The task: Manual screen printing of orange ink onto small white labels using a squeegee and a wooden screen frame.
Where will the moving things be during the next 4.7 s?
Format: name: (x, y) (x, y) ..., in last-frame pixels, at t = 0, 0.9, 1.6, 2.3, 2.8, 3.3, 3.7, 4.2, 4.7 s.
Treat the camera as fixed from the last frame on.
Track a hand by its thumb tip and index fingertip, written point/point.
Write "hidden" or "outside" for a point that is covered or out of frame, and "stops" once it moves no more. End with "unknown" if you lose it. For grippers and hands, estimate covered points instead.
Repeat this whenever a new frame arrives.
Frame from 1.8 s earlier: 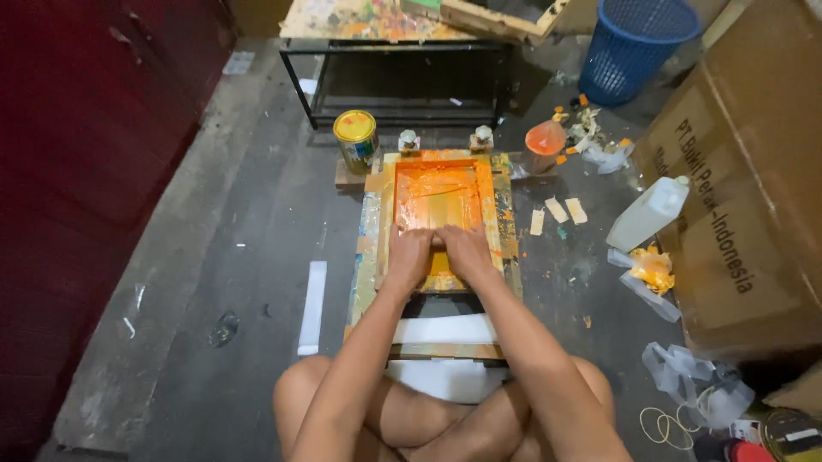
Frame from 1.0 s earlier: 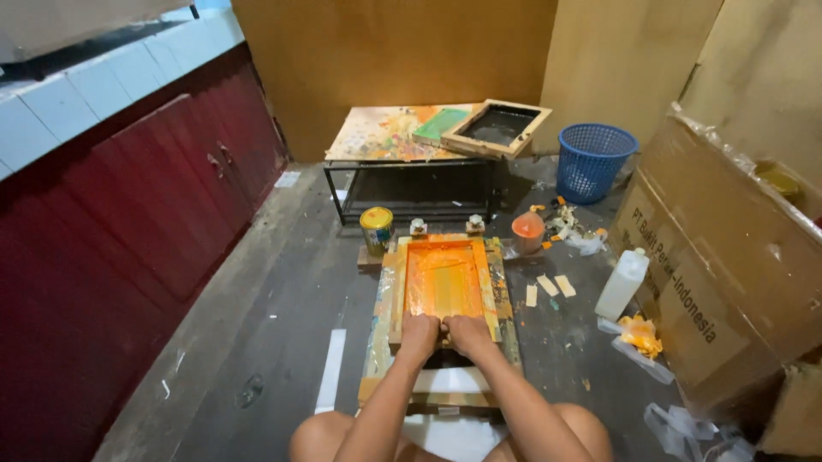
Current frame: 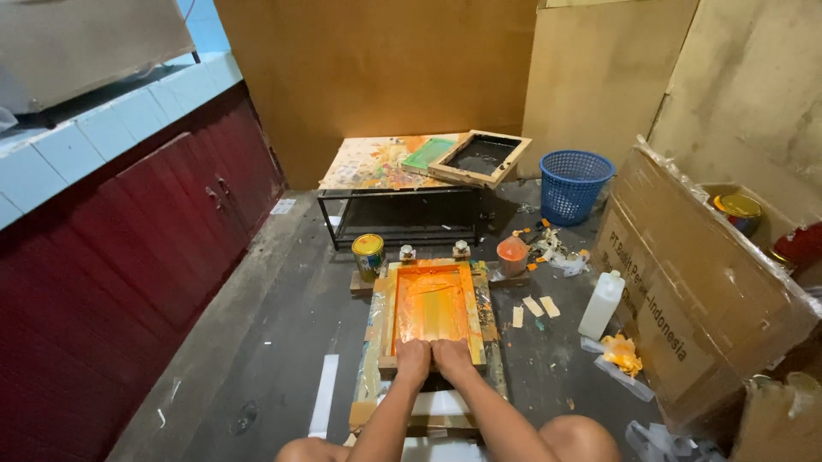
wooden squeegee: (432, 348) (433, 343) (432, 345) (428, 287) (425, 280) (426, 314) (431, 354) (433, 364) (431, 369)
orange-inked wooden screen frame: (432, 312) (435, 299) (433, 301) (428, 292) (427, 300) (428, 303) (429, 311) (431, 324) (429, 331)
left hand: (422, 351)/(421, 357) (425, 348)/(427, 347) (425, 354)/(426, 353) (420, 291)/(427, 284) (417, 281)/(422, 278) (419, 316)/(424, 315) (421, 358)/(425, 363) (422, 367)/(425, 370) (418, 370)/(421, 374)
right hand: (434, 351)/(437, 356) (434, 344)/(441, 349) (441, 345)/(433, 345) (439, 292)/(424, 281) (433, 281)/(421, 276) (437, 314)/(425, 314) (442, 361)/(429, 355) (441, 366)/(431, 367) (442, 369)/(430, 369)

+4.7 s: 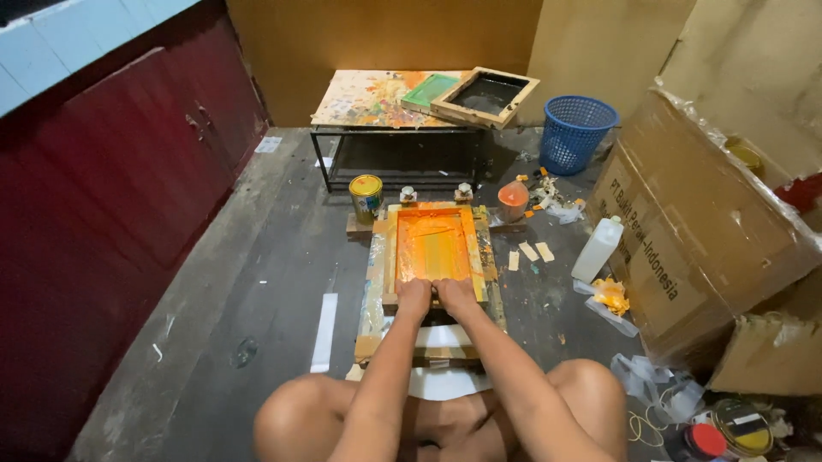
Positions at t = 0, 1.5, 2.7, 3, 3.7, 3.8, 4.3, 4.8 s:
wooden squeegee: (434, 287) (434, 280) (440, 277) (439, 268) (435, 204) (435, 207) (437, 243) (442, 279)
orange-inked wooden screen frame: (434, 253) (432, 244) (440, 240) (440, 237) (437, 224) (437, 226) (437, 224) (442, 239)
left hand: (423, 287)/(425, 291) (423, 280)/(427, 285) (433, 281)/(434, 281) (432, 278)/(430, 276) (429, 205)/(433, 203) (428, 207)/(432, 206) (429, 242)/(433, 243) (433, 279)/(437, 284)
right hand: (445, 287)/(432, 288) (442, 282)/(434, 284) (454, 278)/(442, 282) (450, 269)/(439, 266) (440, 207)/(430, 201) (441, 208)/(431, 204) (447, 247)/(434, 242) (453, 280)/(440, 279)

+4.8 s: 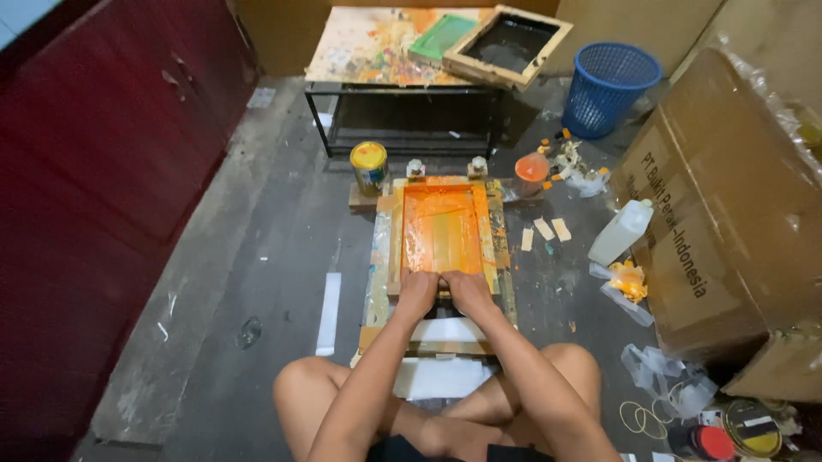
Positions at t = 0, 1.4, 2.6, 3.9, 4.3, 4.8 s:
wooden squeegee: (442, 281) (443, 277) (442, 268) (435, 200) (437, 236) (443, 273)
orange-inked wooden screen frame: (442, 236) (443, 230) (444, 225) (437, 216) (438, 220) (441, 225)
left hand: (432, 281)/(436, 285) (435, 278)/(439, 277) (435, 277)/(435, 272) (428, 197)/(431, 198) (430, 236)/(435, 238) (432, 274)/(438, 280)
right hand: (454, 284)/(440, 281) (450, 279)/(443, 281) (455, 275)/(450, 276) (445, 204)/(431, 197) (446, 239)/(432, 230) (454, 278)/(444, 280)

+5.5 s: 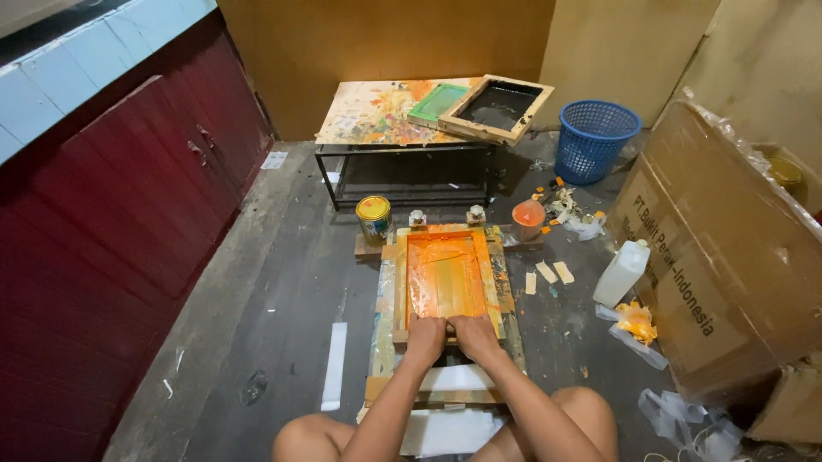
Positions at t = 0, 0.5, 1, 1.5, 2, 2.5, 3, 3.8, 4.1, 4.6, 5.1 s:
wooden squeegee: (450, 326) (450, 325) (450, 326) (450, 325) (450, 324) (448, 313) (437, 261) (439, 268) (444, 298) (449, 330) (450, 332)
left hand: (438, 330)/(442, 330) (439, 330)/(443, 331) (438, 327)/(444, 330) (438, 325)/(444, 329) (439, 323)/(443, 329) (442, 321)/(440, 320) (431, 266)/(435, 260) (432, 266)/(436, 269) (436, 299)/(440, 302) (437, 331)/(442, 336) (439, 334)/(444, 338)
right hand: (461, 331)/(452, 334) (461, 329)/(452, 333) (461, 328)/(450, 329) (461, 328)/(450, 326) (461, 329)/(452, 330) (460, 321)/(453, 320) (445, 264)/(433, 259) (447, 269)/(436, 267) (452, 301)/(440, 297) (458, 330)/(442, 325) (463, 332)/(446, 327)

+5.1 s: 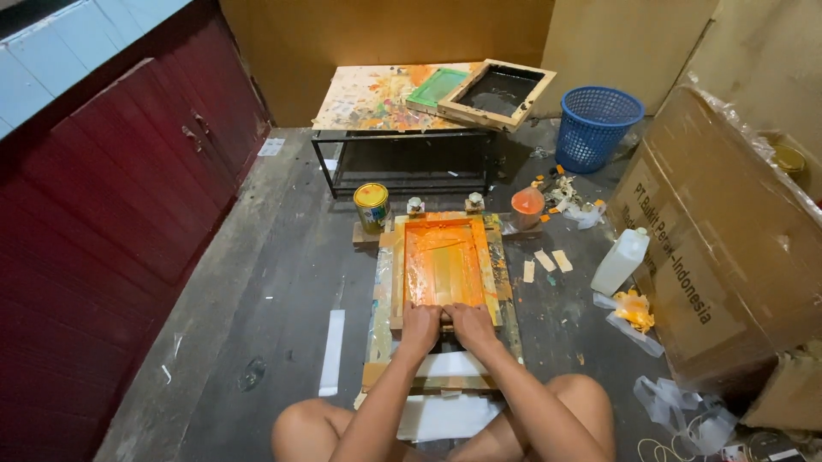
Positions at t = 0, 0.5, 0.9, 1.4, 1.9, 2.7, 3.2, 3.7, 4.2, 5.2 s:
wooden squeegee: (444, 314) (445, 314) (445, 313) (444, 311) (444, 312) (442, 300) (438, 239) (435, 238) (439, 264) (447, 315)
orange-inked wooden screen frame: (444, 269) (444, 269) (445, 267) (445, 265) (444, 267) (443, 263) (439, 250) (437, 258) (439, 256) (442, 272)
left hand: (433, 317)/(439, 320) (432, 317)/(439, 320) (432, 317)/(439, 319) (431, 316)/(439, 318) (432, 317)/(438, 318) (431, 306)/(432, 308) (428, 244)/(434, 234) (429, 240)/(432, 239) (434, 266)/(436, 267) (435, 320)/(440, 320)
right hand: (457, 315)/(441, 310) (457, 315)/(441, 311) (457, 319)/(443, 311) (453, 316)/(445, 315) (453, 312)/(448, 318) (455, 305)/(446, 305) (445, 244)/(433, 232) (443, 240)/(431, 236) (450, 266)/(436, 262) (456, 314)/(443, 315)

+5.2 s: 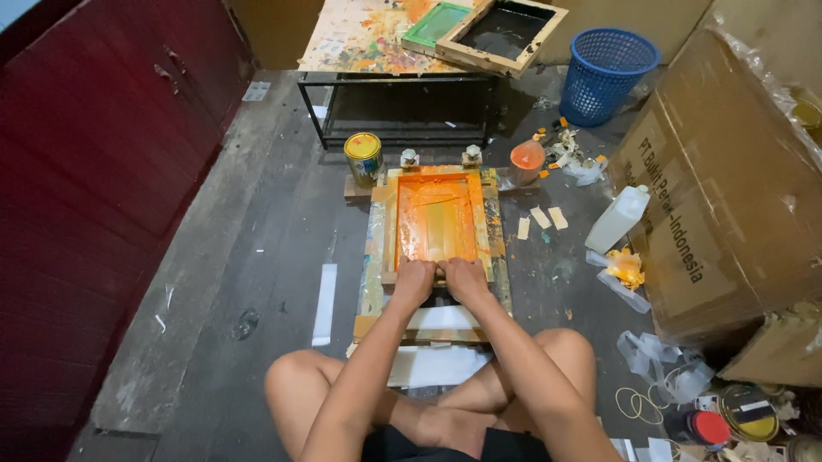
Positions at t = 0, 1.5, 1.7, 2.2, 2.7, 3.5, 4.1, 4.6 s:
wooden squeegee: (441, 269) (439, 271) (438, 270) (440, 266) (438, 233) (431, 194) (436, 224) (439, 270)
left hand: (428, 274)/(433, 274) (426, 275)/(431, 277) (428, 275)/(430, 276) (430, 276)/(429, 273) (430, 238)/(430, 239) (424, 193)/(431, 189) (424, 222)/(429, 224) (425, 269)/(433, 273)
right hand: (450, 268)/(437, 269) (451, 273)/(439, 273) (450, 275)/(437, 268) (450, 272)/(441, 267) (449, 240)/(444, 238) (447, 200)/(428, 187) (449, 229)/(434, 222) (452, 271)/(436, 265)

